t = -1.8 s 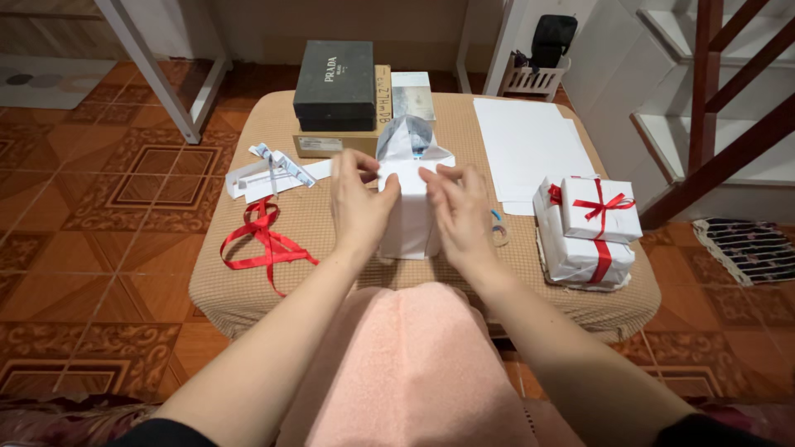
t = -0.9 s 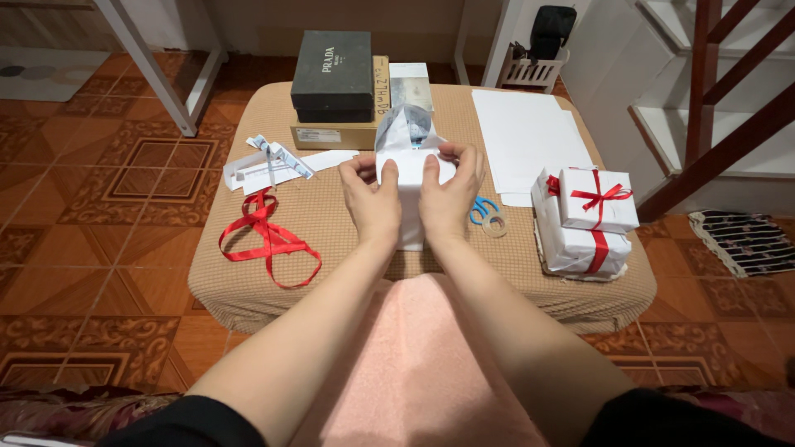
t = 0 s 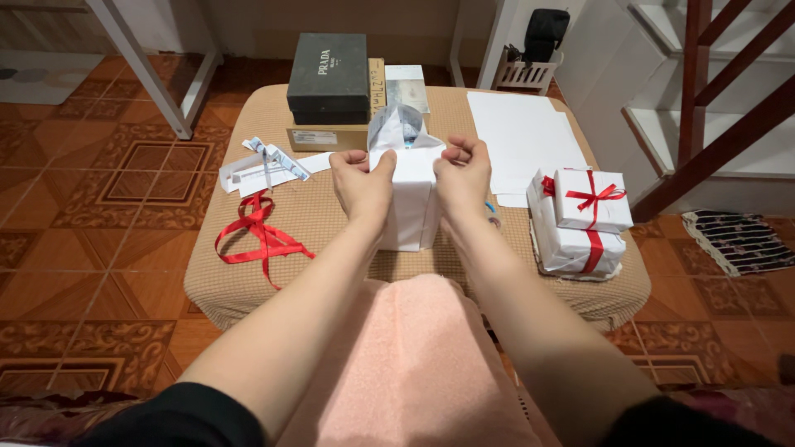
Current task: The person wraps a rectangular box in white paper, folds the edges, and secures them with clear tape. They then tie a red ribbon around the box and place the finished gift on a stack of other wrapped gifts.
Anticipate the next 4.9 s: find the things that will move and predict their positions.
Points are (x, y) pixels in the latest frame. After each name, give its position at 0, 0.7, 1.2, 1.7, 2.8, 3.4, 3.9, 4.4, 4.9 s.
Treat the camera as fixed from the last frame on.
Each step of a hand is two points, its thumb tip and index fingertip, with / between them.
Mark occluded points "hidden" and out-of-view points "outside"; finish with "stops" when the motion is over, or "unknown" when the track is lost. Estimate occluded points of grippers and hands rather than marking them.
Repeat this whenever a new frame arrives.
left hand: (392, 153)/(359, 154) (396, 157)/(364, 158) (400, 156)/(368, 156) (368, 160)/(353, 154) (428, 231)/(433, 177) (428, 219)/(435, 171) (428, 222)/(435, 174) (427, 223)/(437, 174) (426, 215)/(436, 169)
right hand: (436, 163)/(451, 139) (436, 154)/(453, 142) (431, 159)/(455, 138) (428, 158)/(452, 141) (425, 153)/(434, 137) (449, 180)/(440, 169) (442, 163)/(429, 158) (447, 158)/(432, 160) (505, 194)/(500, 188)

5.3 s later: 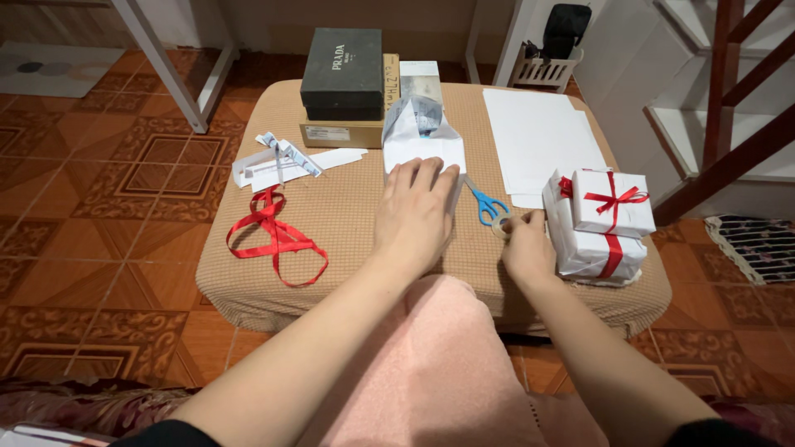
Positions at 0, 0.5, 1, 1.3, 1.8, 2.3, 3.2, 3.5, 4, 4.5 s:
roll of clear tape: (504, 225) (502, 171) (485, 172) (492, 159) (476, 160) (484, 134) (471, 132) (477, 132) (471, 131) (469, 132)
left hand: (441, 210)/(451, 165) (438, 196)/(455, 155) (446, 174)/(443, 156) (451, 174)/(452, 146) (449, 169)/(447, 158) (440, 158)/(426, 155) (411, 140)/(402, 146) (401, 129)/(391, 134) (398, 137)/(389, 136) (395, 132)/(390, 131)
right hand: (511, 241)/(507, 230) (509, 179)/(503, 176) (486, 166)/(474, 171) (507, 148)/(500, 164) (487, 150)/(478, 165) (480, 145)/(471, 140) (481, 133)/(457, 119) (480, 144)/(441, 135) (476, 144)/(436, 142) (477, 147)/(437, 145)

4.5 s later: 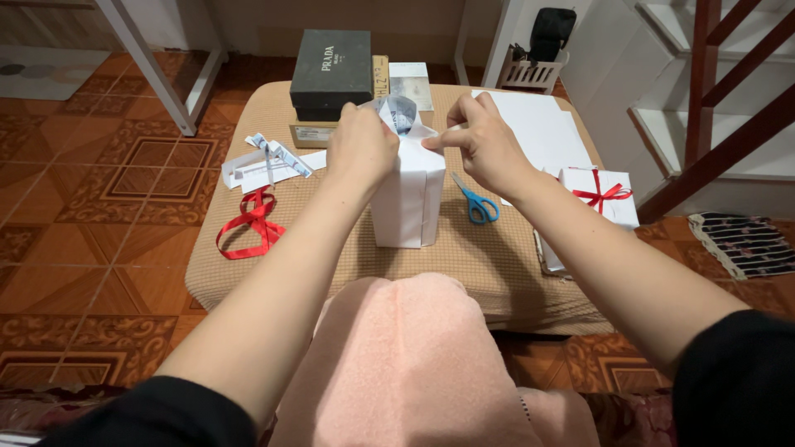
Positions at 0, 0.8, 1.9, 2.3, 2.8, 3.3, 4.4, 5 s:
roll of clear tape: (458, 132) (457, 132) (461, 143) (469, 137) (439, 122) (430, 114) (435, 103) (428, 99)
blue-handled scissors: (475, 201) (475, 201) (475, 201) (475, 201) (475, 201) (474, 200) (461, 154) (474, 222)
left hand: (384, 132)/(380, 132) (371, 141)/(376, 126) (443, 174)/(428, 144) (450, 169)/(435, 146) (439, 135)/(424, 119) (426, 120)/(416, 105) (434, 107)/(420, 100) (424, 100)/(411, 98)
right hand: (467, 146)/(427, 145) (466, 147)/(427, 146) (466, 147)/(459, 130) (470, 140)/(470, 119) (447, 123)/(444, 79) (476, 217)/(489, 213) (469, 175)/(481, 170) (477, 239)/(492, 236)

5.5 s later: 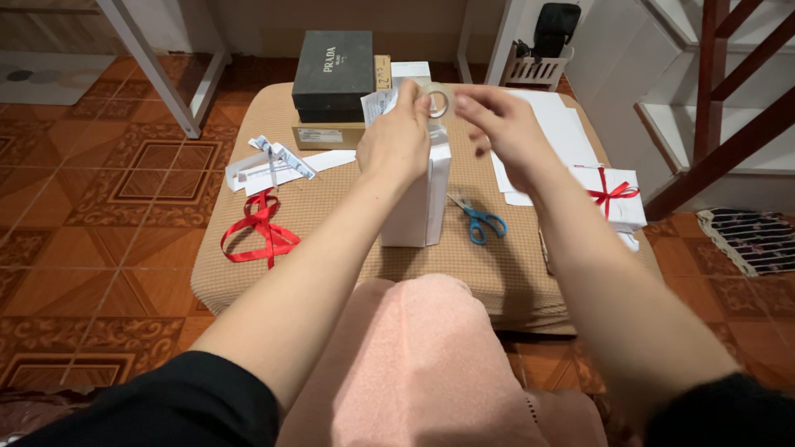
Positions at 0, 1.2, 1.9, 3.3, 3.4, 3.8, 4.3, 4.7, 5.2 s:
roll of clear tape: (435, 101) (445, 125) (473, 141) (471, 127) (469, 125) (460, 100) (402, 117) (402, 121) (396, 130)
left hand: (425, 97)/(416, 102) (426, 123)/(417, 119) (423, 132)/(412, 127) (418, 148)/(412, 159) (416, 148)/(410, 158) (394, 169)/(395, 161) (391, 164)/(381, 158) (391, 166)/(391, 163) (392, 164)/(389, 161)
right hand: (464, 106)/(459, 100) (461, 125)/(449, 132) (479, 149)/(470, 116) (476, 124)/(465, 105) (475, 125)/(463, 104) (462, 100)/(453, 79) (405, 121)/(402, 99) (408, 122)/(403, 100) (405, 129)/(398, 111)

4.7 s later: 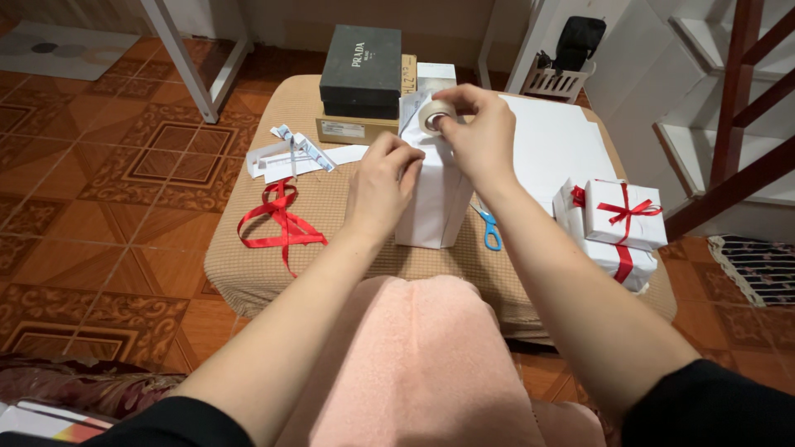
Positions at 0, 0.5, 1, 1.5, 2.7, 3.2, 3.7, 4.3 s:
roll of clear tape: (436, 118) (429, 127) (425, 128) (458, 131) (467, 132) (467, 132) (467, 132) (462, 127)
blue-handled scissors: (489, 222) (489, 222) (489, 222) (489, 222) (516, 199) (455, 183) stops
left hand: (419, 163)/(419, 159) (419, 161)/(417, 157) (416, 165)/(415, 146) (425, 170)/(422, 143) (434, 165)/(416, 138) (439, 170)/(416, 132) (432, 170)/(420, 124) (465, 131)/(450, 120)
right hand: (440, 120)/(436, 98) (435, 127)/(431, 108) (425, 131)/(426, 108) (458, 136)/(451, 112) (509, 208)/(511, 215) (449, 192)/(470, 218) (445, 186)/(456, 207) (437, 188)/(456, 209)

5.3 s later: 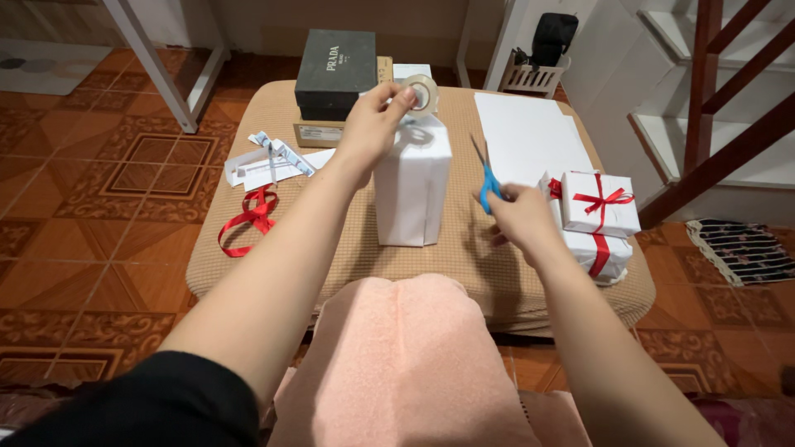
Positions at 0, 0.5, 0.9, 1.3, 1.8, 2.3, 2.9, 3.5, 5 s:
roll of clear tape: (419, 96) (407, 98) (419, 104) (482, 111) (459, 223) stops
blue-handled scissors: (488, 179) (477, 201) stops
left hand: (411, 91)/(415, 103) (397, 95)/(404, 113) (410, 101)/(415, 120) (389, 92)/(404, 117) (372, 90)/(393, 125) (373, 94)/(395, 128) (413, 166)/(412, 147) (385, 130)/(374, 122) (401, 128)/(400, 120)
right hand: (479, 195)/(487, 205) (481, 216)/(483, 211) (438, 109)/(439, 108) (497, 128)/(493, 130) (470, 223)/(475, 230) (484, 172)/(486, 176) (428, 162)/(420, 141) (435, 158)/(436, 136) (437, 124)/(432, 101)

